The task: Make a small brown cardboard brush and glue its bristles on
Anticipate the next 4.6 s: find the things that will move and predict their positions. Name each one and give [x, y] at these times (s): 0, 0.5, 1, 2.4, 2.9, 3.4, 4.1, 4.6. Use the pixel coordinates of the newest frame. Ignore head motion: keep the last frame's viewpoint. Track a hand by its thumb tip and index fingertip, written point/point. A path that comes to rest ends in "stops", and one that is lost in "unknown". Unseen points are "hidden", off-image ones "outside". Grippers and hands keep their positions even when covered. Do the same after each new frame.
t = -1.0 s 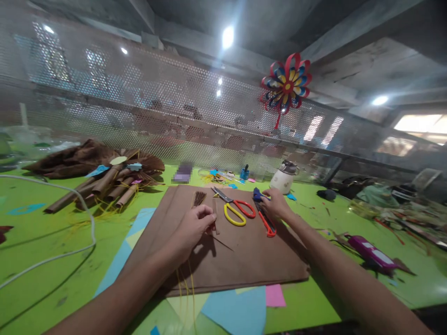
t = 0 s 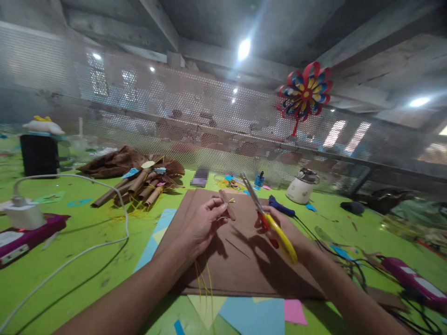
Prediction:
scissors with yellow and red handles: [265, 217] [263, 232] [268, 230] [269, 237] [267, 238] [264, 240] stops
narrow folded cardboard strip: [227, 206] [228, 196] [230, 198] [229, 199] [229, 199] [235, 206] [238, 208] [238, 208]
left hand: [229, 206]/[228, 206] [229, 200]/[230, 194] [232, 203]/[232, 195] [229, 202]/[230, 198] [231, 201]/[230, 197] [235, 207]/[234, 206] [239, 209]/[237, 208] [240, 210]/[238, 209]
right hand: [262, 232]/[258, 216] [254, 261]/[254, 236] [257, 262]/[258, 236] [258, 258]/[259, 238] [259, 258]/[259, 240] [255, 261]/[257, 241] [256, 256]/[254, 239] [255, 255]/[255, 238]

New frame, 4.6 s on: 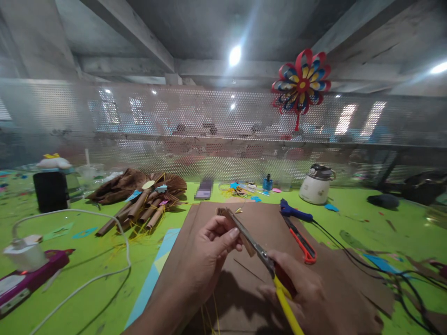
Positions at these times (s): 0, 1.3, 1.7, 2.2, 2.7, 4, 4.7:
scissors with yellow and red handles: [271, 266] [281, 253] [305, 297] stops
narrow folded cardboard strip: [237, 229] [239, 240] [235, 240] hidden hidden hidden hidden
small brown cardboard square: [252, 264] [252, 264] [253, 267] [250, 246] [256, 247] [258, 239] [256, 244]
left hand: [240, 232]/[238, 231] [245, 246]/[239, 238] [239, 248]/[239, 237] [233, 241]/[229, 238] [243, 234]/[245, 240] [271, 258]/[270, 242] [251, 244]/[253, 238]
right hand: [267, 284]/[265, 261] [284, 245]/[287, 240] [263, 275]/[270, 271] [264, 248]/[263, 253] [260, 252]/[257, 252] [259, 251]/[253, 240] [262, 241]/[260, 239]

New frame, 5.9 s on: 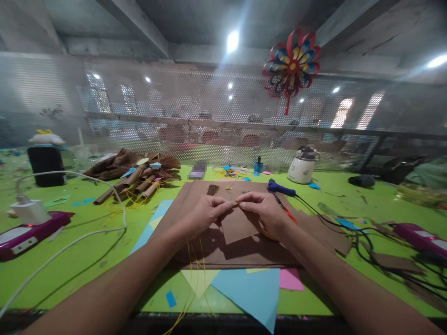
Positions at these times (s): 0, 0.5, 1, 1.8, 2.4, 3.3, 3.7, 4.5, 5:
small brown cardboard square: [236, 221] [236, 224] [238, 225] [238, 226] [240, 225] [243, 212] [250, 221] [241, 231] [235, 215]
left hand: [236, 205]/[227, 219] [236, 208]/[232, 220] [236, 208]/[228, 220] [237, 209]/[227, 223] [235, 209]/[227, 220] [232, 203]/[227, 214] [234, 208]/[233, 216] [238, 211]/[235, 215] [229, 205]/[230, 203]
right hand: [241, 206]/[238, 202] [239, 205]/[241, 209] [241, 203]/[242, 209] [236, 205]/[238, 210] [240, 203]/[246, 208] [250, 191]/[246, 194] [251, 204]/[243, 195] [237, 216]/[239, 218] [242, 206]/[240, 202]

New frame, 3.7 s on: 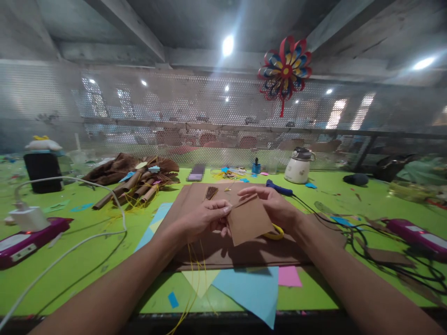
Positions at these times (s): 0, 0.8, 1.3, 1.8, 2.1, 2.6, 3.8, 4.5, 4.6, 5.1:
small brown cardboard square: [249, 221] [240, 231] [234, 215] [233, 222] [235, 225] [237, 225] [238, 225] [238, 221] [240, 222] [242, 223]
left hand: [233, 209]/[232, 217] [237, 212]/[234, 215] [228, 206]/[229, 204] [234, 208]/[232, 223] [236, 211]/[226, 225] [234, 213]/[227, 225] [235, 213]/[228, 226] [232, 212]/[225, 225] [234, 212]/[227, 227] [238, 214]/[229, 225]
right hand: [250, 204]/[241, 196] [236, 216]/[238, 219] [241, 207]/[239, 203] [239, 211]/[236, 210] [238, 211]/[236, 210] [241, 209]/[240, 212] [239, 208]/[241, 213] [241, 205]/[246, 212] [242, 205]/[247, 211] [244, 203]/[249, 210]

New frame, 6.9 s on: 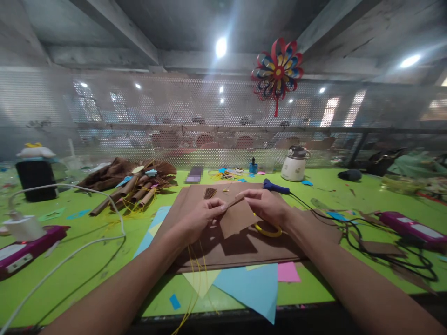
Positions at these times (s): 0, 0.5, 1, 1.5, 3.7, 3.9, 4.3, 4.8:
small brown cardboard square: [237, 217] [230, 202] [236, 225] [230, 220] [237, 222] [237, 222] [239, 220] [240, 214]
left hand: [230, 209]/[226, 215] [231, 209]/[236, 211] [231, 211]/[228, 216] [225, 199]/[228, 213] [235, 213]/[234, 224] unknown
right hand: [244, 203]/[238, 201] [242, 202]/[239, 207] [235, 214]/[237, 217] [236, 211]/[231, 210] [241, 208]/[243, 212] [241, 207]/[244, 211] [243, 205]/[247, 208] [247, 202]/[241, 198]

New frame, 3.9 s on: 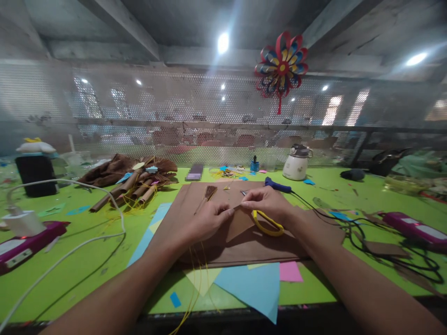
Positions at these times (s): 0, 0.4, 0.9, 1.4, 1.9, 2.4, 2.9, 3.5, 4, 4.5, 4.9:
small brown cardboard square: [238, 221] [240, 219] [242, 212] [235, 207] [236, 222] [232, 217] [231, 218] [235, 219] [236, 223] stops
right hand: [243, 206]/[246, 209] [245, 203]/[249, 206] [249, 200]/[243, 196] [245, 204]/[242, 208] [238, 212]/[237, 214] [237, 209]/[232, 207] [236, 208]/[229, 209] [242, 211]/[234, 206] [238, 209]/[240, 214] [237, 211]/[235, 215] [236, 213]/[241, 222]

